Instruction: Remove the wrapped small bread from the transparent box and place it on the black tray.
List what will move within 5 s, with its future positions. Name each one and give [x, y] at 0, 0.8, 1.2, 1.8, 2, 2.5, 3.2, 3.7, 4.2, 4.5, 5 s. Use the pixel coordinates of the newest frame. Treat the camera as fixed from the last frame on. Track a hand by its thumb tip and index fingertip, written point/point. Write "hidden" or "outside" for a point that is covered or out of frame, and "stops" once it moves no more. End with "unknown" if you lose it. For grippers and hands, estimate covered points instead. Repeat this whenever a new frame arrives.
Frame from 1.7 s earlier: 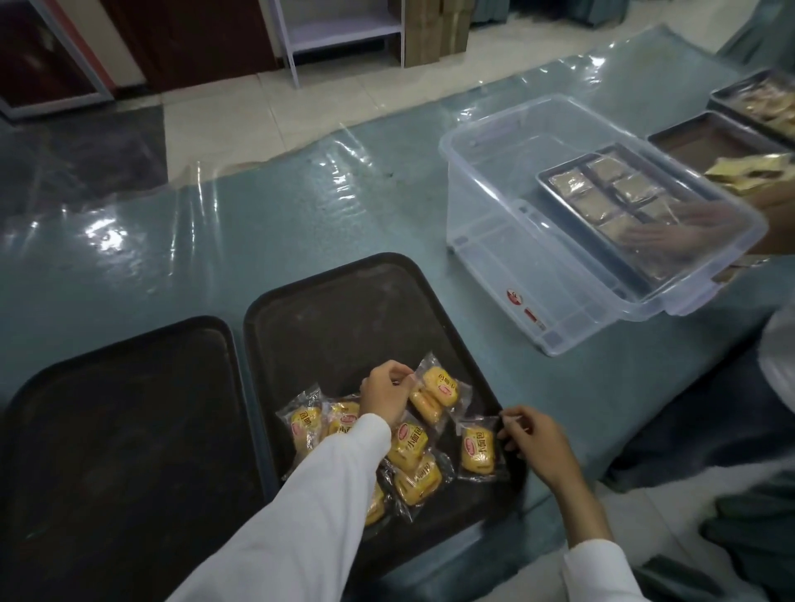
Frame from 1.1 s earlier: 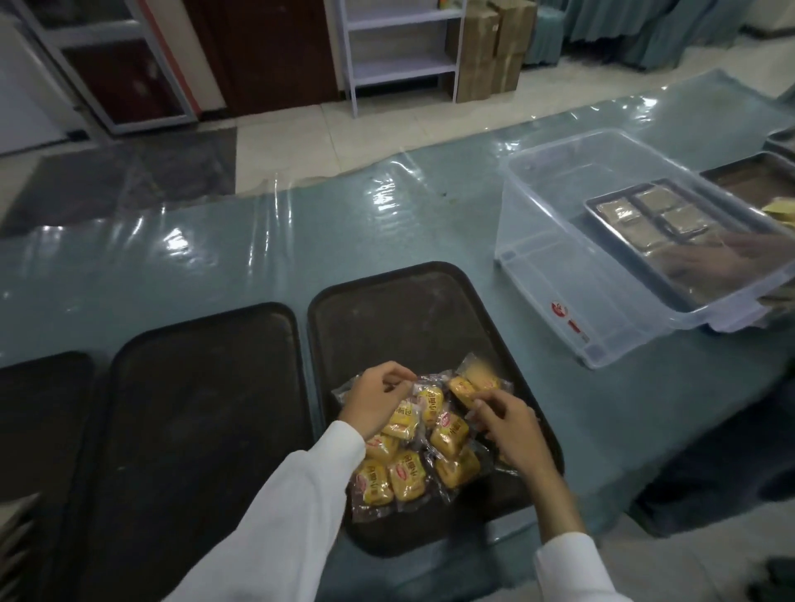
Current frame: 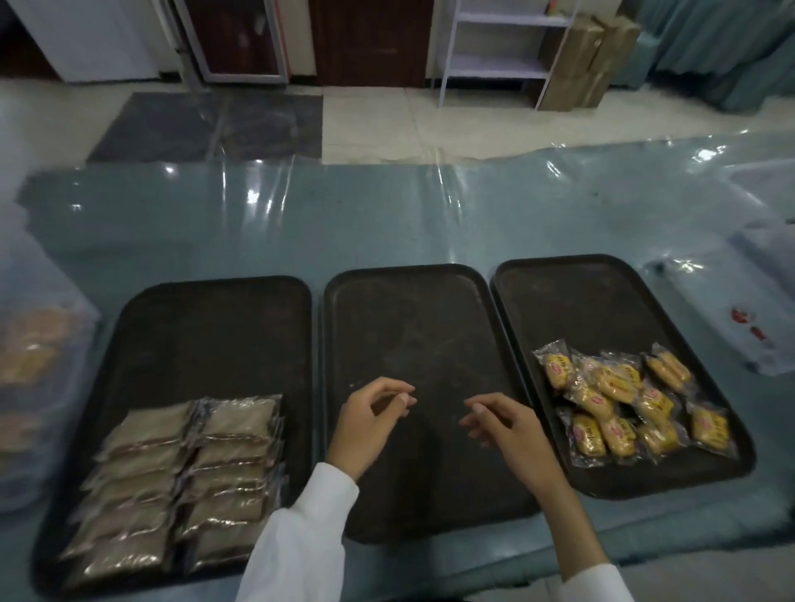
wrapped small yellow bread: hidden hidden hidden [51, 364] [51, 364] [51, 364] [51, 364] [51, 364] [51, 364] [51, 364] [28, 376]
left hand: [401, 399]/[411, 393] [270, 428]/[281, 419] [93, 421]/[103, 411] outside outside outside outside outside outside outside outside
right hand: [477, 409]/[467, 406] [363, 410]/[348, 410] [233, 406]/[215, 407] outside outside outside outside outside outside outside outside

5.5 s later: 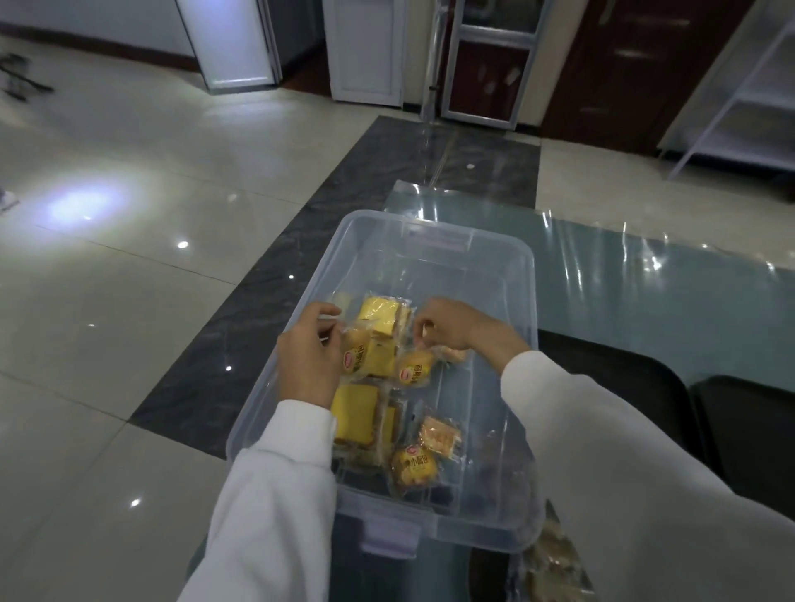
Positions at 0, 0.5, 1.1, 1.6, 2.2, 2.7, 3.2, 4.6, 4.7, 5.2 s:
wrapped small yellow bread: [354, 349] [361, 370] [363, 367] hidden hidden hidden hidden hidden hidden outside
wrapped small yellow bread: [415, 366] [389, 365] [387, 360] [367, 354] [364, 354] [366, 355] [371, 354] outside outside outside
wrapped small yellow bread: [439, 436] [439, 436] [439, 436] [439, 436] [439, 436] [442, 441] [443, 379] outside outside outside
left hand: [340, 326]/[338, 312] [373, 329]/[372, 319] [374, 321]/[365, 309] [352, 320]/[345, 312] [346, 318]/[339, 310] [349, 320]/[341, 312] [353, 317]/[347, 312] outside outside outside
right hand: [424, 345]/[418, 345] [397, 335]/[399, 333] [395, 324]/[393, 323] [428, 347]/[430, 356] [418, 400]/[422, 400] [414, 410]/[422, 410] [459, 374]/[450, 360] outside outside outside

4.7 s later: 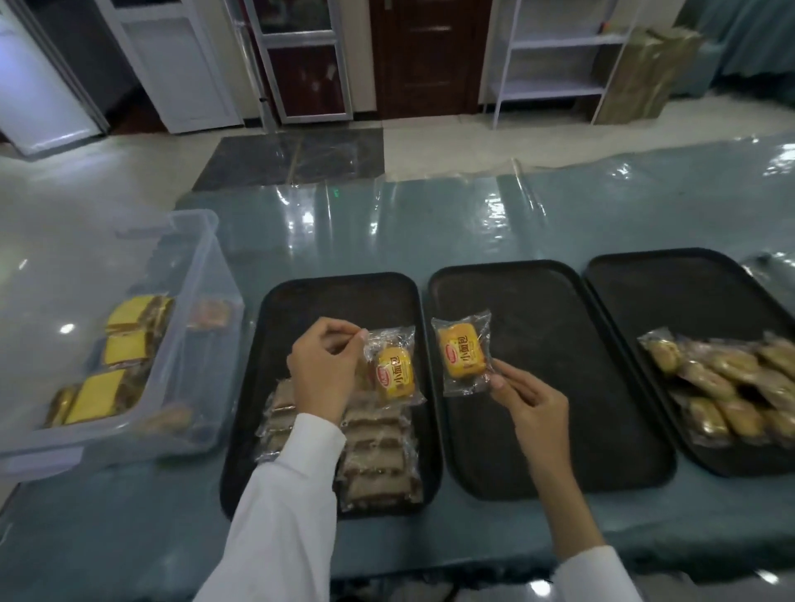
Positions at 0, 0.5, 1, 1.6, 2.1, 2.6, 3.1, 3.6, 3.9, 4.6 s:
wrapped small yellow bread: hidden [440, 365] [538, 349] [707, 388] [739, 436] [728, 438] [728, 447] [716, 443] stops
wrapped small yellow bread: [394, 371] [488, 346] [598, 322] outside outside outside outside outside outside outside
wrapped small yellow bread: [461, 350] [517, 351] [595, 339] [756, 375] [781, 418] [783, 426] outside outside stops
left hand: [365, 334]/[358, 332] [444, 330]/[439, 326] [543, 316]/[540, 313] [708, 357]/[704, 353] [730, 403]/[725, 401] [723, 405]/[716, 403] [727, 414]/[703, 409] [692, 451]/[678, 439] [723, 471]/[722, 457] [681, 449]/[687, 440]
right hand: [494, 383]/[495, 364] [549, 384]/[549, 368] [628, 369]/[626, 355] outside/[783, 391] outside outside outside [761, 464]/[781, 455] [758, 473]/[782, 473] [755, 433]/[763, 438]

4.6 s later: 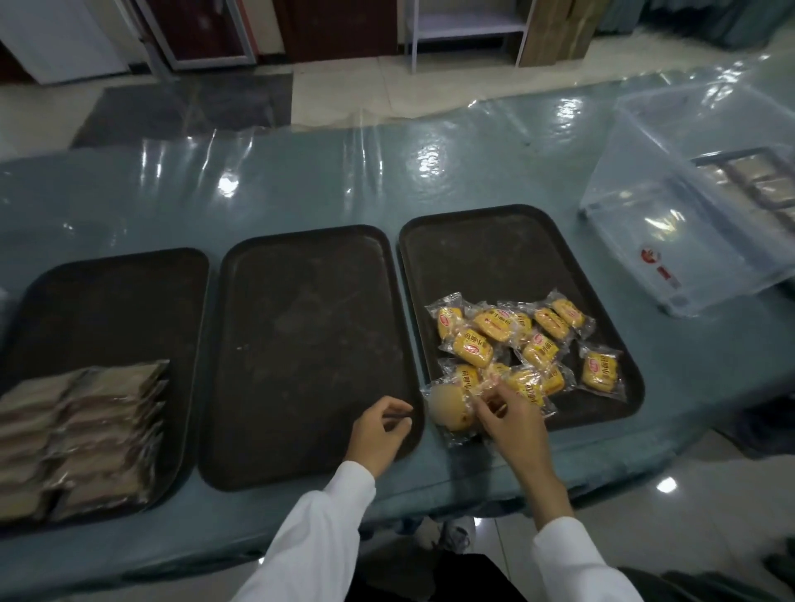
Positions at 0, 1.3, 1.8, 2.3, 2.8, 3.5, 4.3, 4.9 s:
wrapped small yellow bread: [479, 400] [365, 424] hidden hidden hidden hidden hidden hidden
left hand: [405, 423]/[410, 414] [58, 405]/[58, 396] outside outside outside outside outside outside
right hand: [473, 401]/[480, 406] [137, 380]/[124, 381] outside outside outside outside outside outside

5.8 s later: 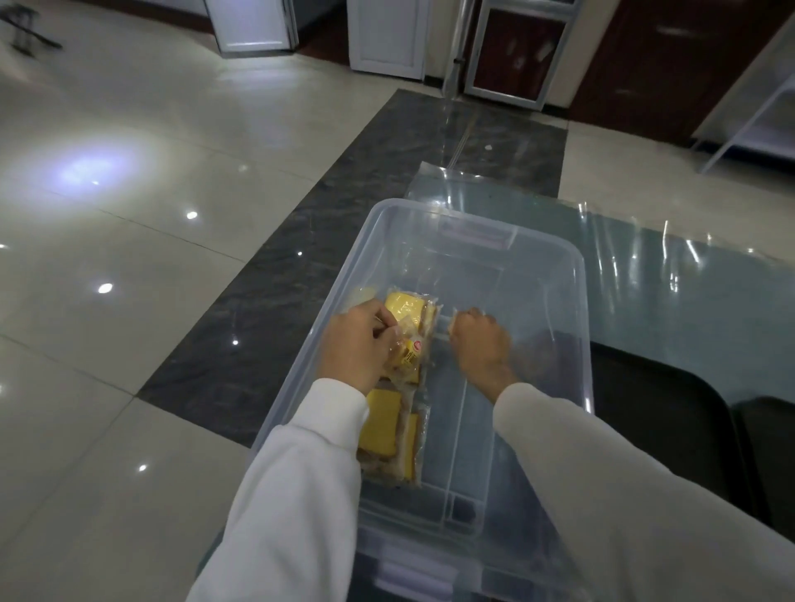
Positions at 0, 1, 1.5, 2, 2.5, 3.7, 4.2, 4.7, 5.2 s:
wrapped small yellow bread: [405, 355] [420, 346] [412, 346] hidden hidden hidden [736, 455] outside hidden
wrapped small yellow bread: [457, 330] [470, 344] [434, 340] [410, 335] [408, 337] [425, 328] [636, 369] outside outside
wrapped small yellow bread: [480, 351] [480, 351] [480, 351] [480, 351] [474, 361] [522, 304] [781, 393] outside outside
left hand: [395, 325]/[395, 325] [401, 322]/[417, 313] [432, 314]/[425, 313] [401, 315]/[397, 308] [394, 312]/[392, 305] [420, 312]/[419, 302] [683, 365]/[665, 337] outside outside
right hand: [468, 334]/[465, 329] [474, 318]/[472, 321] [427, 315]/[432, 308] [472, 298]/[467, 302] [465, 371]/[452, 363] [543, 321]/[555, 327] outside outside outside

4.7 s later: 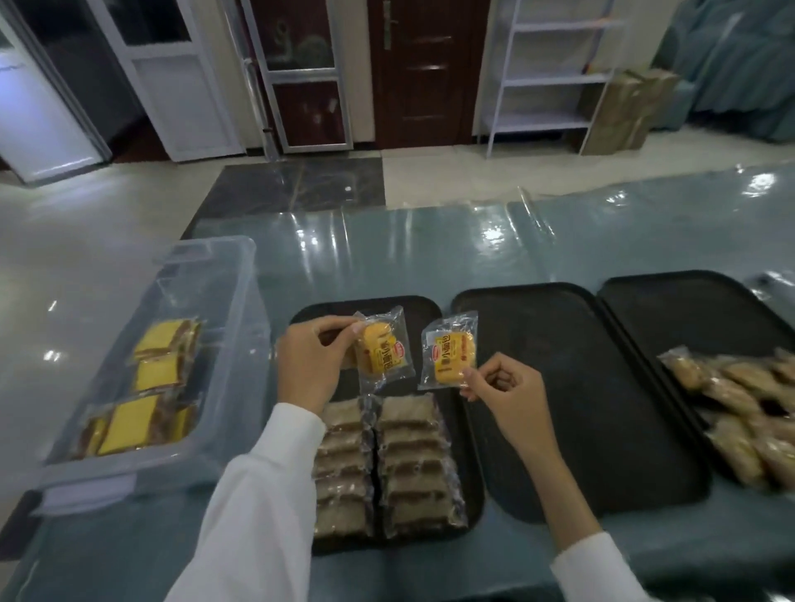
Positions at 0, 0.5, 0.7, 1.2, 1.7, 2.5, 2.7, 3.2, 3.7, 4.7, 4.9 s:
wrapped small yellow bread: [363, 356] hidden hidden hidden [745, 367] hidden hidden hidden outside outside outside
wrapped small yellow bread: [383, 349] [529, 406] [559, 400] [636, 373] [775, 363] outside outside outside outside outside outside
wrapped small yellow bread: [452, 356] [584, 421] [610, 413] [697, 394] outside outside outside stops
left hand: [359, 326]/[357, 318] [509, 383]/[513, 375] [543, 379]/[543, 372] [614, 350]/[610, 342] [748, 345]/[745, 340] outside outside outside outside outside outside
right hand: [466, 372]/[473, 386] [597, 440]/[611, 461] [624, 430]/[636, 451] [715, 409]/[726, 423] outside outside outside outside outside outside outside

